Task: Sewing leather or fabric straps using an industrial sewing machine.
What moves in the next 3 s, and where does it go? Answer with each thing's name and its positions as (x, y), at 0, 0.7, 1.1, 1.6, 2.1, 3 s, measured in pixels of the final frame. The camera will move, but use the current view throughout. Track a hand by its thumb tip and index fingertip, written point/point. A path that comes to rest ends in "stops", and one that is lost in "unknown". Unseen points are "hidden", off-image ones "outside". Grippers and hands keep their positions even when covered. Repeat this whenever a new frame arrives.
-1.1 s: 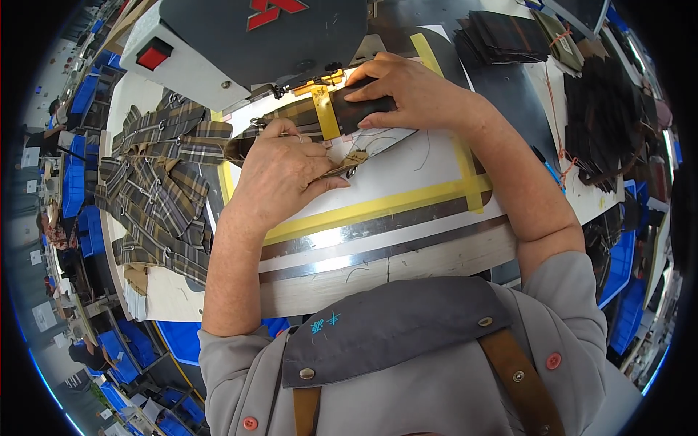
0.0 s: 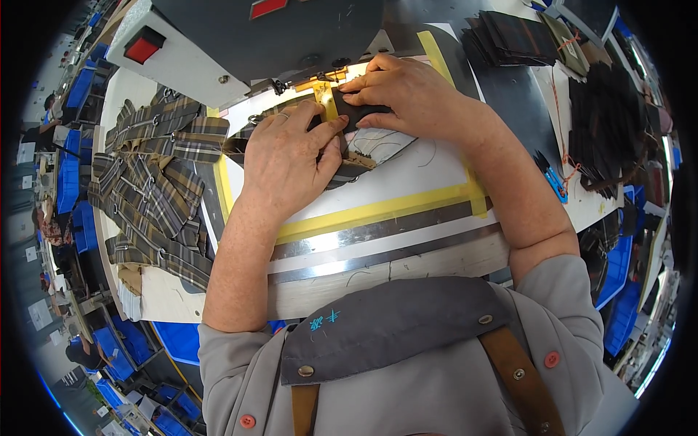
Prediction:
plaid fabric piece with white lining: (322, 140) (323, 139) (324, 137) (323, 127) (317, 105) (312, 116)
dark leather strap piece: (356, 108) (354, 108) (358, 104) (356, 96) (348, 74) (346, 86)
white sewing template with yellow tape: (387, 177) (387, 177) (387, 177) (389, 164) (386, 134) (389, 157)
left hand: (336, 139)/(336, 123) (328, 145)/(322, 131) (333, 147)/(326, 128) (333, 135)/(325, 118) (340, 124)/(325, 110) (325, 179)/(313, 148)
right hand: (363, 126)/(351, 99) (363, 130)/(350, 101) (364, 126)/(360, 101) (366, 116)/(354, 91) (352, 90)/(348, 68) (356, 109)/(344, 78)

